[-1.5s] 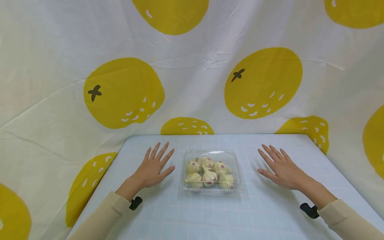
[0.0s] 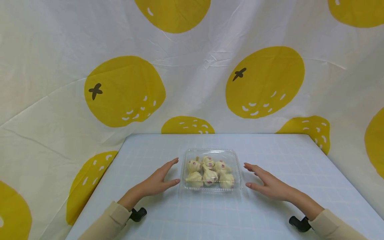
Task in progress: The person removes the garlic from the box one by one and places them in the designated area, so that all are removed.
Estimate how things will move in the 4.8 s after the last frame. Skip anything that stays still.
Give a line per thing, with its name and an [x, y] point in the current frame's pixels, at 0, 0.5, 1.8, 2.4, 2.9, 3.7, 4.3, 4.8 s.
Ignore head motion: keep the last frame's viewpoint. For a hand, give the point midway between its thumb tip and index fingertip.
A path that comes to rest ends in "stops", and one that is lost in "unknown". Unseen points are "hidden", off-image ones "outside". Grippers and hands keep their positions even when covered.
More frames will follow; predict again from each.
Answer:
left hand: [178, 170] [180, 180] [180, 189] stops
right hand: [245, 175] [243, 182] [242, 191] stops

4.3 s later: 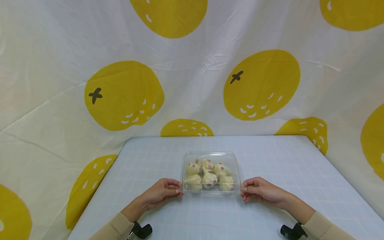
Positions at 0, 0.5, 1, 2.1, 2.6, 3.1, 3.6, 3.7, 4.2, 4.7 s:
left hand: [181, 192] [181, 193] [181, 193] [182, 195] [183, 196] [182, 195] [181, 193] [180, 191] [180, 177] [181, 169]
right hand: [243, 194] [242, 194] [242, 193] [243, 193] [243, 193] [242, 193] [243, 190] [244, 189] [243, 178] [236, 172]

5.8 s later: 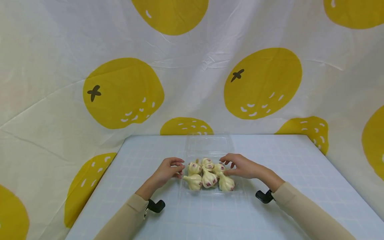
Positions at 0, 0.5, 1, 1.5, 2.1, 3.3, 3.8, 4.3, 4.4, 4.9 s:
garlic bulb: [220, 169] [219, 169] [219, 169] [222, 160] [236, 151] [244, 146] stops
right hand: [222, 169] [218, 170] [217, 170] [221, 161] [237, 150] [246, 143] stops

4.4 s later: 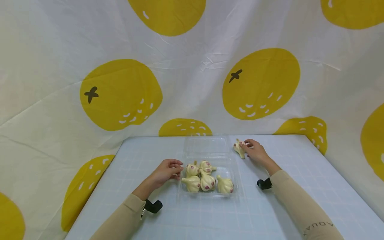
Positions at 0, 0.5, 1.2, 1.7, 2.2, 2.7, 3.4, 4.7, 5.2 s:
garlic bulb: [206, 167] [206, 167] [206, 167] [206, 167] [206, 167] [206, 167] [206, 167] [212, 169] [219, 157]
right hand: [243, 144] [242, 145] [245, 145] [247, 148] [239, 156] [225, 165] [209, 169] [211, 168] [221, 157]

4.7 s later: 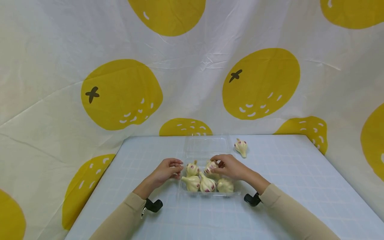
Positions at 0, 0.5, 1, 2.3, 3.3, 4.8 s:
garlic bulb: [212, 168] [219, 157] [232, 152] [259, 145] stops
right hand: [211, 168] [221, 157] [235, 152] [262, 143] [259, 142] [265, 143]

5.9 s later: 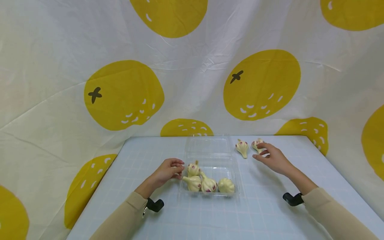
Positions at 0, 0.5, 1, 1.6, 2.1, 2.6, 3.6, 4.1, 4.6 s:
garlic bulb: [208, 185] [208, 185] [208, 185] [208, 185] [211, 182] [212, 179] [212, 181] [209, 179] [210, 177]
right hand: [255, 151] [244, 161] [228, 173] [206, 184] [208, 185] [212, 177] [213, 179] [209, 178] [208, 177]

